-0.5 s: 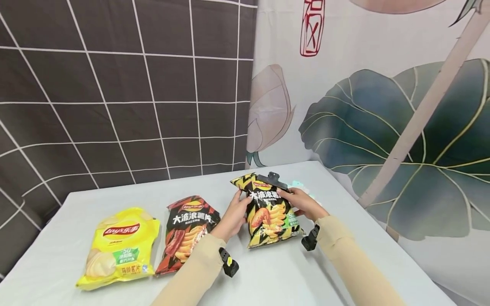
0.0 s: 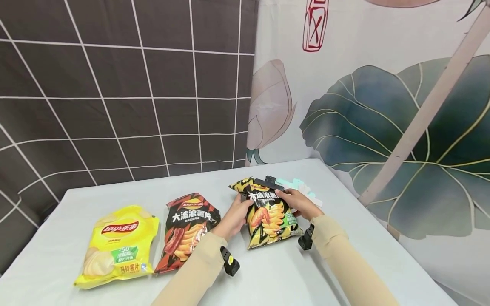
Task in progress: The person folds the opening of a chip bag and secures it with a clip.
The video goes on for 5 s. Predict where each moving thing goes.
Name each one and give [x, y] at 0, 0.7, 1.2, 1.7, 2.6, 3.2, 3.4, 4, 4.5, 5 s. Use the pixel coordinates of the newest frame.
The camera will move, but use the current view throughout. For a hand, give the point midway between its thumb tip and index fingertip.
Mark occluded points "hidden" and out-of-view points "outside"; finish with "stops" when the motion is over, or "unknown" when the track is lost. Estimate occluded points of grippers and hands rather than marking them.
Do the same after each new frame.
left hand: [249, 198] [248, 201] [242, 196] [223, 193] [184, 198] [176, 206] [175, 208] [179, 210] [176, 210] [177, 205]
right hand: [284, 192] [286, 193] [281, 183] [266, 179] [236, 199] [228, 212] [227, 216] [217, 225] [216, 225] [219, 221]

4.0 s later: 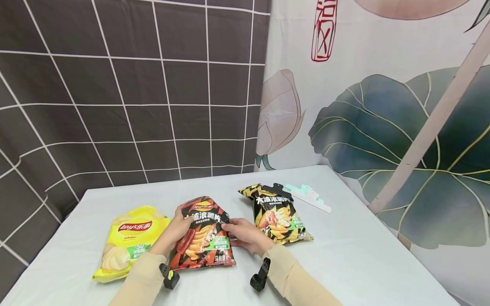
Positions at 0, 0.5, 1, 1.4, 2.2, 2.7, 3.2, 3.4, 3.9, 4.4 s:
red and black chip bag: [203, 234] [204, 233] [207, 229] [211, 225] [225, 223] [235, 231] [241, 240] stops
left hand: [190, 211] [187, 211] [189, 206] [192, 201] [205, 200] [216, 209] [222, 217] [224, 219] [223, 222] [213, 212]
right hand: [226, 226] [225, 226] [228, 222] [233, 219] [248, 217] [258, 223] [264, 229] [263, 234] stops

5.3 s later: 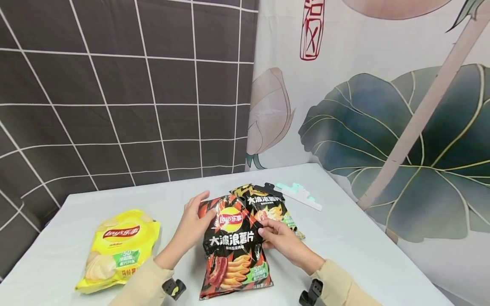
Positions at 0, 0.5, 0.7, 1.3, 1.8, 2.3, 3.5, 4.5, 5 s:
left hand: [214, 201] [218, 197] [220, 195] [233, 197] [236, 199] [237, 199] [236, 205] [235, 208] [240, 207]

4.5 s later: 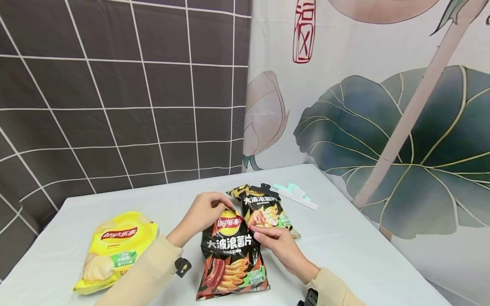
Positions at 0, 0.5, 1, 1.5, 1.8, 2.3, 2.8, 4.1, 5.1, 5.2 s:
right hand: [255, 233] [254, 232] [255, 233] [258, 229] [271, 211] [287, 193] [299, 187] [303, 193] stops

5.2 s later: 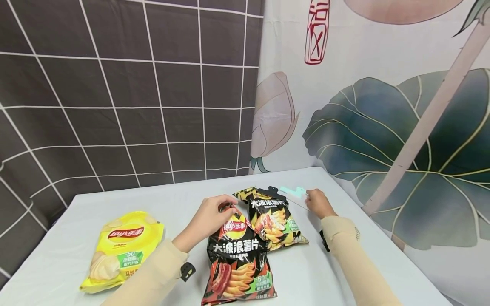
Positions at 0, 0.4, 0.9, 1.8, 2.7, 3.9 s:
white bag clip: [304, 201] [304, 202] [305, 202] [296, 200] [271, 209] [254, 220]
right hand: [311, 198] [313, 203] [311, 200] [300, 192] [277, 199] [262, 209]

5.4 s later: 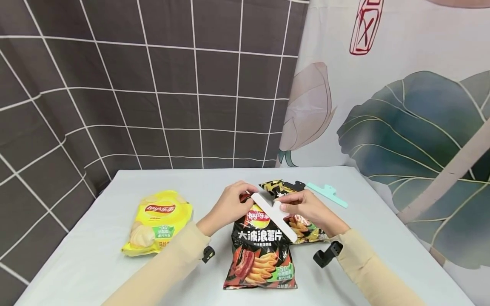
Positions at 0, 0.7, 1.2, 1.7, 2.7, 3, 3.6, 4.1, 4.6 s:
red and black chip bag: [260, 243] [261, 244] [261, 244] [261, 246] [259, 248] [255, 243] [239, 223] [237, 215] [237, 216]
white bag clip: [275, 216] [275, 216] [274, 217] [276, 219] [274, 217] [270, 213] [252, 193] [251, 188] [249, 191]
left hand: [258, 196] [260, 196] [253, 195] [235, 202] [244, 212] [240, 207] [223, 193] [222, 187] [219, 189]
right hand: [282, 205] [282, 205] [282, 204] [284, 205] [286, 221] [277, 220] [258, 207] [255, 199] [254, 202]

